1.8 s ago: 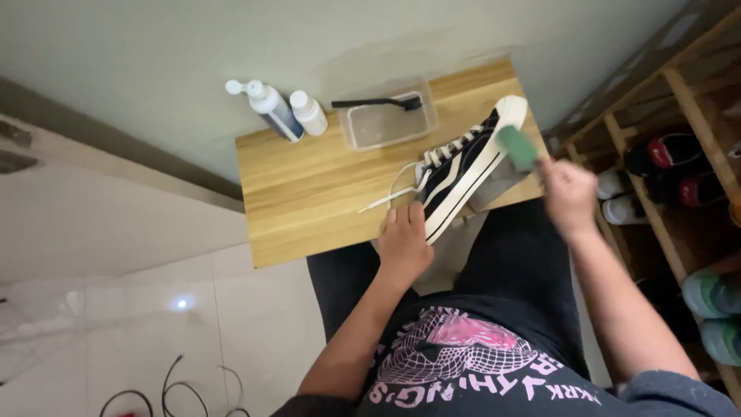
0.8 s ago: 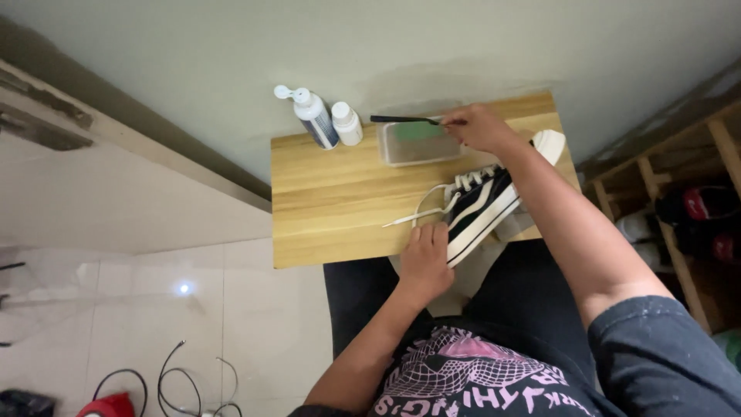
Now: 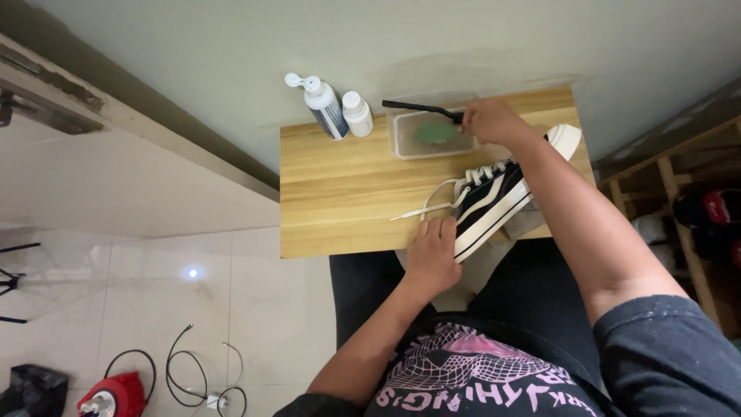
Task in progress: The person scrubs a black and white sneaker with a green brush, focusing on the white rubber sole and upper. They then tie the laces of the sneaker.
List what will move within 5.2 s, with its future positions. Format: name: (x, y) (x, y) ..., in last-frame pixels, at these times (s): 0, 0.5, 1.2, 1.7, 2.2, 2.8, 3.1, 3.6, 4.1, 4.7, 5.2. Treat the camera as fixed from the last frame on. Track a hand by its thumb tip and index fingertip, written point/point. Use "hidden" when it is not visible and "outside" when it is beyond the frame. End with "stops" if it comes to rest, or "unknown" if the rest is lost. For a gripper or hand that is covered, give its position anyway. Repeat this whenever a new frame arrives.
green brush: (439, 134) (437, 121) (428, 124) (426, 128) (423, 132) (422, 135) (424, 128) (420, 133) (421, 126) (477, 106) (484, 122)
right hand: (472, 122)/(465, 125) (463, 116)/(466, 119) (455, 120)/(457, 127) (447, 123)/(452, 127) (450, 124)/(446, 131) (449, 123)/(447, 131) (450, 124)/(449, 131) (446, 121)/(446, 125) (445, 120)/(450, 127) (507, 101)/(507, 112) (504, 113)/(508, 117)

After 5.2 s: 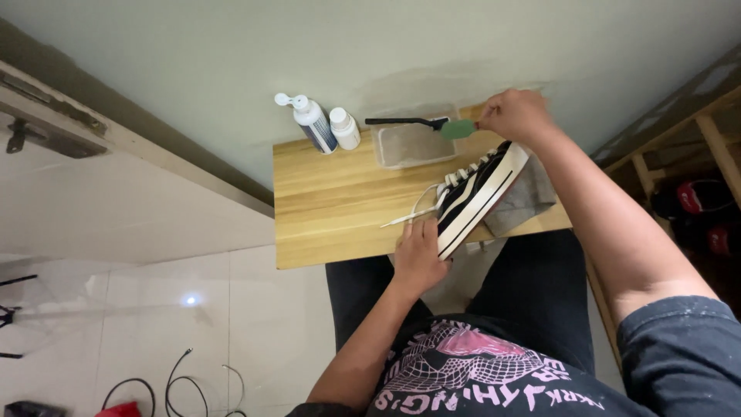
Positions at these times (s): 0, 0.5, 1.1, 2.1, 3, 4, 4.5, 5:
black and white sneaker: (479, 192) (482, 191) (492, 186) stops
green brush: (462, 129) (527, 163) (517, 203) (500, 221) (530, 195) (510, 199) (503, 209) (521, 203)
left hand: (444, 260)/(434, 223) (445, 261)/(436, 223) (441, 245)/(443, 209) (449, 248)/(442, 210) (453, 250)/(443, 210) stops
right hand: (479, 119)/(483, 123) (558, 174)/(560, 177) (530, 224)/(535, 210) (516, 248)/(518, 234) (541, 221)/(548, 208) (526, 224)/(532, 208) (528, 232)/(530, 221) (539, 230)/(540, 215)

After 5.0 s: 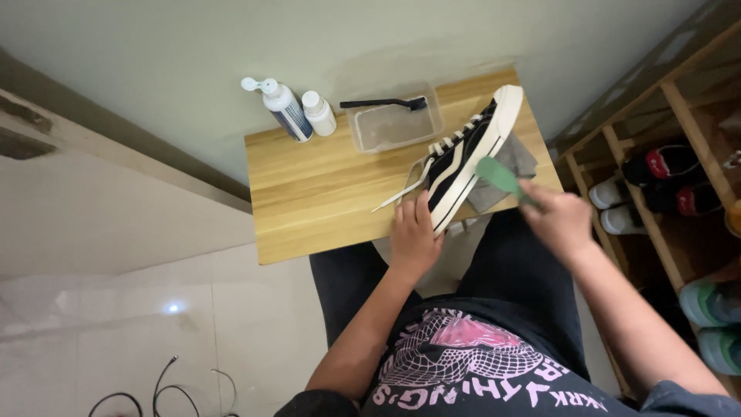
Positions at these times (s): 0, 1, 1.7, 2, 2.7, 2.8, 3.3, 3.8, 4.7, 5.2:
green brush: (501, 178) (496, 167) (492, 185) (487, 198) (505, 177) (481, 202) (492, 197) (479, 205) (474, 205) (485, 179)
right hand: (520, 204)/(521, 189) (519, 192)/(517, 177) (510, 208)/(509, 194) (512, 221)/(512, 207) (514, 198)/(519, 183) (496, 229)/(498, 215) (504, 221)/(506, 202) (498, 227)/(498, 213) (484, 229)/(488, 211) (495, 205)/(497, 187)

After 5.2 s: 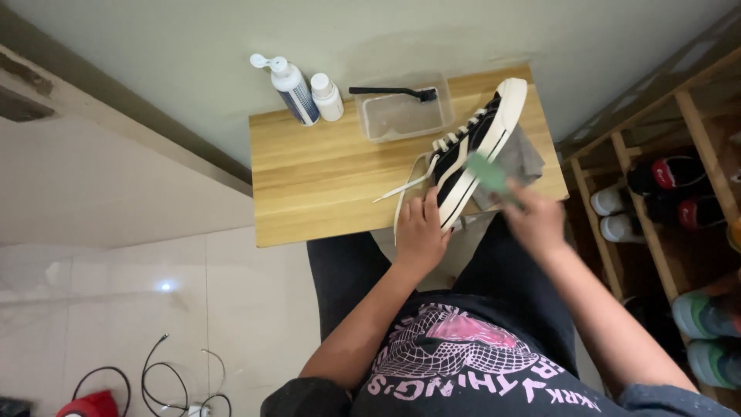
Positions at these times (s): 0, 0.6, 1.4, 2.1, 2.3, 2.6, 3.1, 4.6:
green brush: (491, 176) (505, 170) (506, 159) (524, 130) (505, 152) (498, 155) (526, 137) (489, 184)
right hand: (499, 203)/(503, 185) (505, 196)/(509, 182) (521, 186)/(525, 172) (537, 154)/(546, 137) (526, 183)/(527, 164) (513, 184)/(516, 167) (544, 166)/(549, 144) (497, 209)/(506, 195)

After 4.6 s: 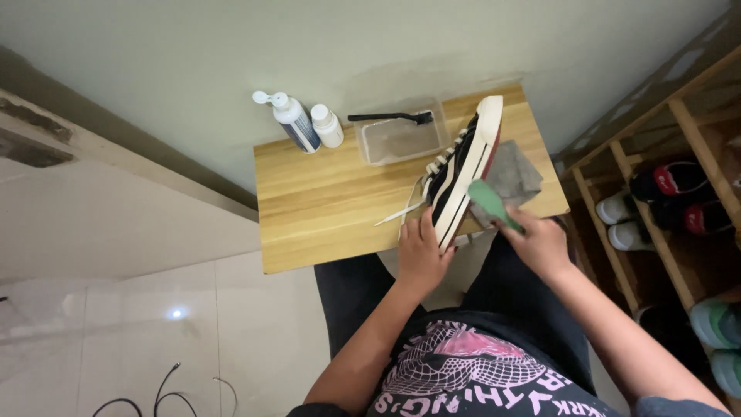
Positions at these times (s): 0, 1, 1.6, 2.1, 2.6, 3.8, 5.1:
green brush: (490, 202) (476, 209) (499, 178) (504, 189) (486, 204) (523, 177) (485, 218)
right hand: (499, 226)/(507, 211) (490, 230)/(492, 217) (516, 204)/(518, 188) (521, 215)/(523, 201) (502, 227)/(504, 214) (536, 206)/(539, 192) (502, 241)/(501, 227)

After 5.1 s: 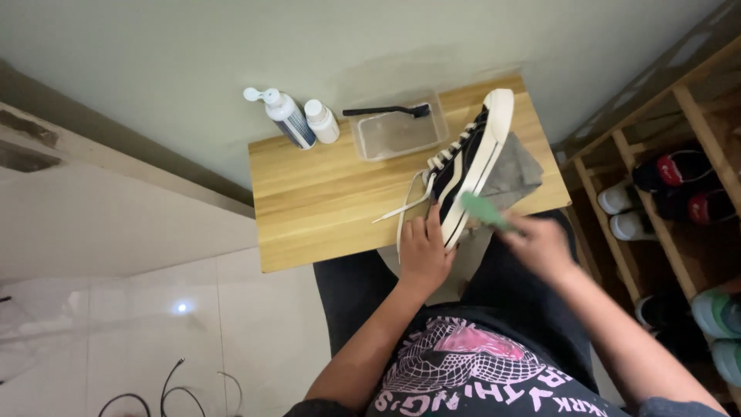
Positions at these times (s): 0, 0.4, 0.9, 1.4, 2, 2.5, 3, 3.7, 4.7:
green brush: (485, 212) (506, 182) (477, 219) (507, 186) (511, 182) (487, 206) (497, 194) (483, 192) (497, 179)
right hand: (503, 235)/(502, 221) (514, 209)/(517, 192) (483, 242)/(488, 224) (514, 209)/(517, 195) (514, 202)/(519, 187) (486, 228)/(490, 212) (507, 218)/(513, 203) (498, 211)/(511, 215) (506, 198)/(521, 211)

